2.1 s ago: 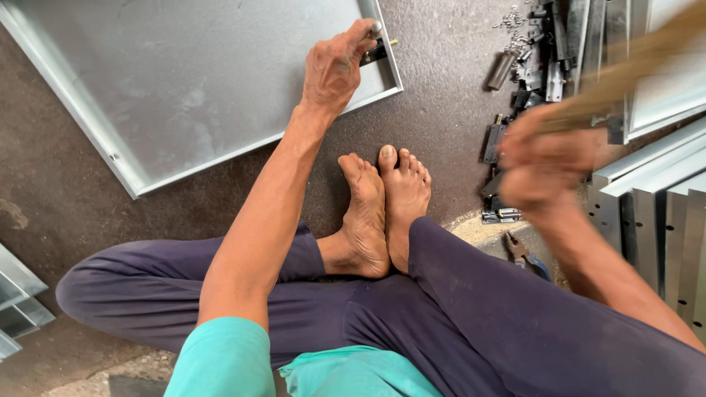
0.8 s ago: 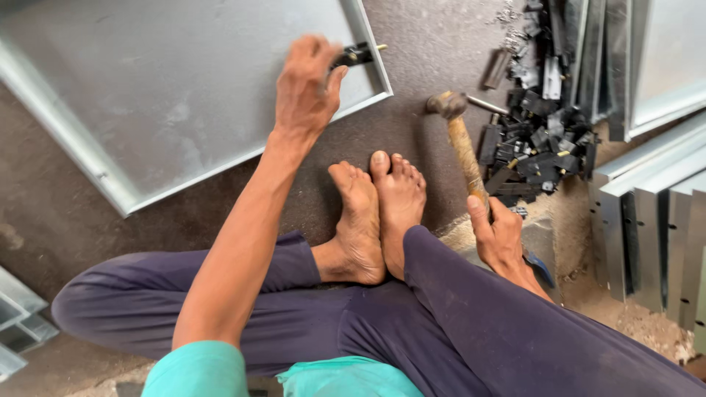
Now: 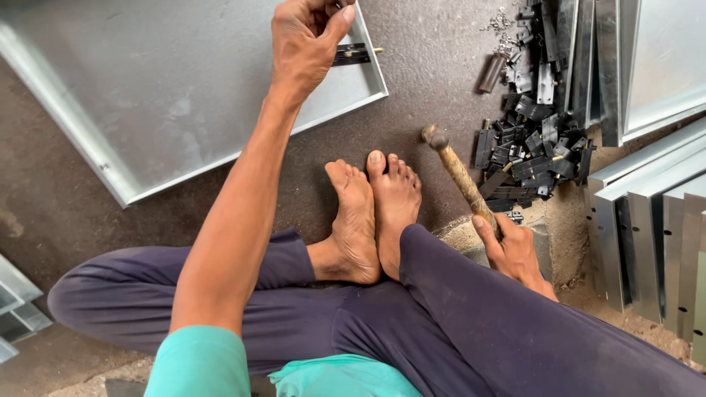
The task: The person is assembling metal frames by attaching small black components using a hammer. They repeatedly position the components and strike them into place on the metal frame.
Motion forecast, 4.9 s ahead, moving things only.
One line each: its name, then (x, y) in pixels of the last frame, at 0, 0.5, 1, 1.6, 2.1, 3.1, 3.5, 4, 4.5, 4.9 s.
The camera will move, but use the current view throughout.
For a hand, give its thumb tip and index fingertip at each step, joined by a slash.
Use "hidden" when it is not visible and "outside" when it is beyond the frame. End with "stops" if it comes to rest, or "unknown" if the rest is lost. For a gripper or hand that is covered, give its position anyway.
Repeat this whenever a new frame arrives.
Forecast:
wooden-handled hammer: (460, 180) (455, 125) (432, 70) (486, 175) (471, 159) stops
black latch with brass pin: (347, 54) (347, 54) (347, 54) (347, 54) (345, 83) (355, 84) (350, 84) (354, 78) (360, 76) (357, 86)
thin steel punch: (338, 8) (351, 41) (347, 43) (408, 34) hidden hidden hidden hidden (309, 133) hidden
left hand: (353, 18)/(356, 8) (359, 42)/(362, 30) (357, 40)/(359, 23) (400, 56)/(400, 48) (333, 90)/(323, 68) (334, 87)/(340, 65) (341, 99)/(338, 62) (335, 84)/(333, 77) (339, 92)/(330, 77) (348, 108)/(343, 87)
right hand: (480, 220)/(485, 235) (476, 182)/(474, 201) (454, 136)/(466, 158) (498, 223)/(496, 250) (482, 203)/(487, 228) (481, 201)/(483, 227) (480, 202)/(482, 226) (477, 199)/(480, 222) stops

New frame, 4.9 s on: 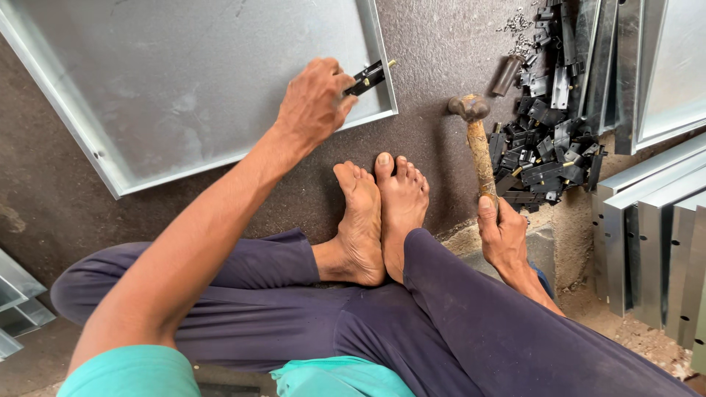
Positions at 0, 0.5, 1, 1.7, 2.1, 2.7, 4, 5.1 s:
wooden-handled hammer: (480, 153) (480, 154) (480, 155) (482, 156) (486, 148) (440, 105) (482, 173) (654, 174)
thin steel punch: hidden hidden hidden (315, 53) (375, 47) (374, 62) (497, 104) (497, 104)
thick dark metal cylinder: (506, 75) (506, 75) (506, 75) (506, 75) (506, 75) (506, 75) (373, 35) (379, 57)
left hand: (355, 102)/(350, 81) (354, 87)/(351, 80) (317, 93)/(334, 82) (312, 75)/(312, 70) (374, 58)/(380, 45) (369, 63)/(382, 52) (381, 53)/(386, 27) (368, 57)/(378, 39)
right hand: (483, 199)/(483, 221) (483, 197)/(482, 219) (483, 199)/(483, 221) (484, 198)/(484, 220) (492, 194)/(491, 218) (482, 162)/(491, 186) (495, 220)/(493, 246) (543, 184)/(512, 169)

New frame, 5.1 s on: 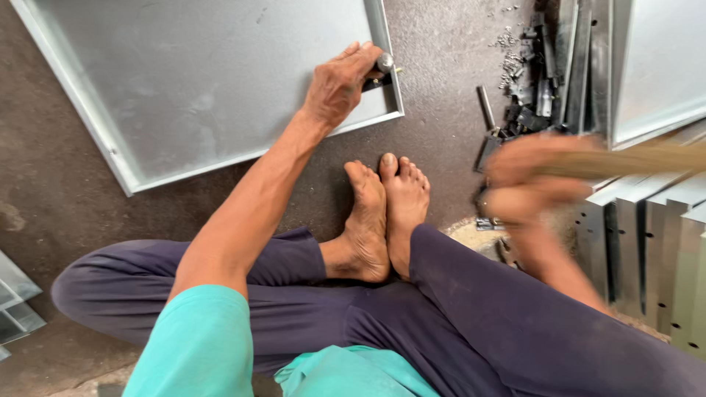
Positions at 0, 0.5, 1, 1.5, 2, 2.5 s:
wooden-handled hammer: (629, 162) (482, 187) (479, 174) stops
shallow sheet-metal frame panel: (205, 64) (205, 64) (205, 64) (205, 64) (229, 72) (141, 86)
black latch with brass pin: (373, 79) (373, 79) (373, 79) (373, 79) (387, 62) hidden
thick dark metal cylinder: (382, 65) (434, 141) hidden hidden hidden hidden
left hand: (371, 64)/(381, 48) (391, 109)/(383, 66) (370, 93)/(366, 74) (373, 136)/(349, 101) (363, 122)/(346, 121) (367, 71)/(351, 65)
right hand: (538, 171)/(508, 161) (510, 211)/(522, 207) (520, 54)/(524, 56) (510, 64)/(516, 63) (475, 90)/(473, 90) (384, 80)/(394, 47)

